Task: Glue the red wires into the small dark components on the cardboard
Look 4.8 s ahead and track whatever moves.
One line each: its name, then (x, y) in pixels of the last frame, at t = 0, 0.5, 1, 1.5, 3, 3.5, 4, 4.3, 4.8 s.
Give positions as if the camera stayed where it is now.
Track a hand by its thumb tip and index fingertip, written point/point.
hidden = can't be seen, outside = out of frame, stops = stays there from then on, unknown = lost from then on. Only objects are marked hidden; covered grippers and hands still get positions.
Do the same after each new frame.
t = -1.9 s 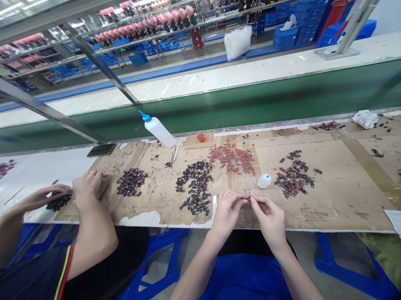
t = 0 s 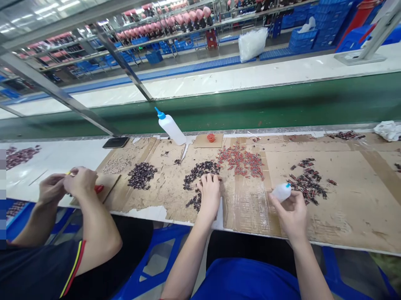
small glue bottle with blue tip: (281, 193) (283, 200) (276, 198) (276, 197) (280, 183) stops
small dark component: hidden (251, 198) (249, 197) (250, 198) (252, 199) (252, 199) (255, 203) (257, 205) (255, 197)
left hand: (214, 183)/(220, 181) (247, 200)/(251, 196) (247, 201)/(249, 200) (247, 201)/(249, 200) (253, 195)/(254, 176) (262, 168)/(265, 169) (266, 197)/(269, 201) (253, 205)/(254, 203) (250, 198)/(254, 198)
right hand: (270, 195)/(281, 194) (283, 194)/(282, 198) (271, 193)/(273, 200) (274, 192)/(275, 200) (275, 191)/(291, 182) (287, 205)/(293, 199) (273, 204)/(266, 199) (261, 206)/(258, 205) (264, 199)/(262, 198)

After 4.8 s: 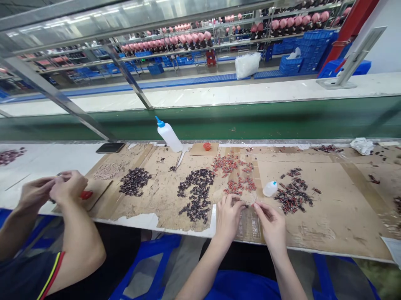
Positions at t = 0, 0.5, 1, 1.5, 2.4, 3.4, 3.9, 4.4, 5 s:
small glue bottle with blue tip: (270, 189) (270, 189) (270, 189) (270, 189) (274, 189) (266, 208) (267, 208) (264, 208) (267, 193)
left hand: (242, 206)/(246, 206) (245, 206)/(250, 206) (245, 208)/(249, 207) (246, 212)/(249, 210) (214, 200)/(218, 202) (238, 214)/(242, 211) (239, 213)/(242, 211) (239, 213)/(242, 211) (236, 202)/(238, 201)
right hand: (254, 206)/(253, 205) (252, 207)/(250, 208) (251, 208)/(249, 208) (249, 211)/(251, 207) (268, 192)/(276, 191) (260, 206)/(262, 210) (261, 206)/(264, 211) (261, 205)/(264, 211) (259, 195)/(275, 193)

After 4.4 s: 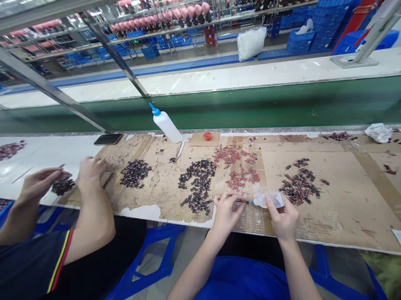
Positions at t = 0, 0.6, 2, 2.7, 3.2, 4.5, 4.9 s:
small glue bottle with blue tip: (269, 200) (272, 185) (268, 184) stops
small dark component: (246, 202) (245, 202) (230, 196) (236, 197) (240, 199) hidden hidden
left hand: (242, 204)/(246, 202) (240, 194)/(242, 192) (227, 198)/(229, 195) (232, 199)/(237, 197) (237, 200)/(242, 200) (226, 187)/(229, 182) (209, 178)/(213, 178)
right hand: (266, 197)/(269, 203) (264, 187)/(280, 185) (240, 189)/(237, 191) (240, 197)/(239, 196) (243, 201)/(240, 198) (301, 196)/(303, 190) (261, 186)/(272, 180)

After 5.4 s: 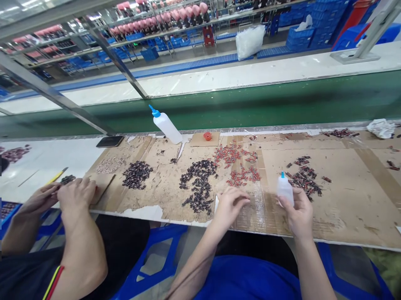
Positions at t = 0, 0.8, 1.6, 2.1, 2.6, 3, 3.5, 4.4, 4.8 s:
small glue bottle with blue tip: (285, 191) (268, 200) (267, 198) (278, 183) (273, 192) stops
left hand: (245, 198)/(249, 200) (240, 203)/(242, 198) (241, 202)/(243, 199) (234, 195)/(236, 195) (231, 190)/(233, 188) (233, 187)/(235, 190) (245, 197)/(246, 200) (244, 201)/(249, 200) (247, 204)/(251, 202)
right hand: (277, 195)/(284, 193) (262, 195)/(266, 205) (262, 194)/(264, 202) (270, 189)/(286, 190) (264, 197)/(286, 192) (263, 212)/(275, 210) (252, 199)/(245, 201) (252, 203)/(249, 202) (251, 203)/(251, 199)

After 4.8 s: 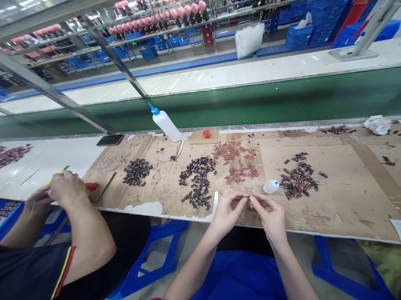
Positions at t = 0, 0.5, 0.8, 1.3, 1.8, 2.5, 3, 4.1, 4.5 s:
small glue bottle with blue tip: (271, 186) (271, 186) (271, 186) (271, 186) (270, 189) (268, 194) (263, 194) (272, 179) (270, 183)
small dark component: (249, 197) (251, 200) (263, 203) hidden hidden hidden hidden hidden hidden
left hand: (246, 199)/(249, 198) (247, 202)/(251, 202) (248, 201)/(253, 197) (208, 195)/(214, 197) (233, 192)/(238, 192) (237, 199)/(241, 193) (238, 198)/(241, 192) (224, 187)/(228, 183) (224, 184)/(229, 181)
right hand: (249, 198)/(249, 194) (253, 200)/(260, 193) (268, 202)/(277, 196) (266, 191)/(276, 178) unknown

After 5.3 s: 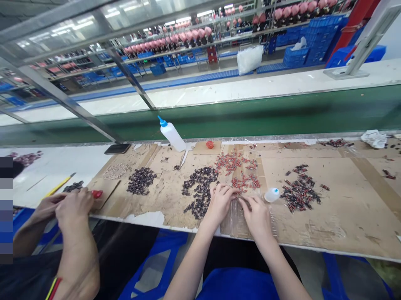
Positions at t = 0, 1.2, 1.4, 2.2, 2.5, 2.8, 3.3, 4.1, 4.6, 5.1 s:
small dark component: hidden hidden (247, 205) (251, 203) (253, 203) (252, 202) (250, 200) (253, 203) (256, 204) hidden

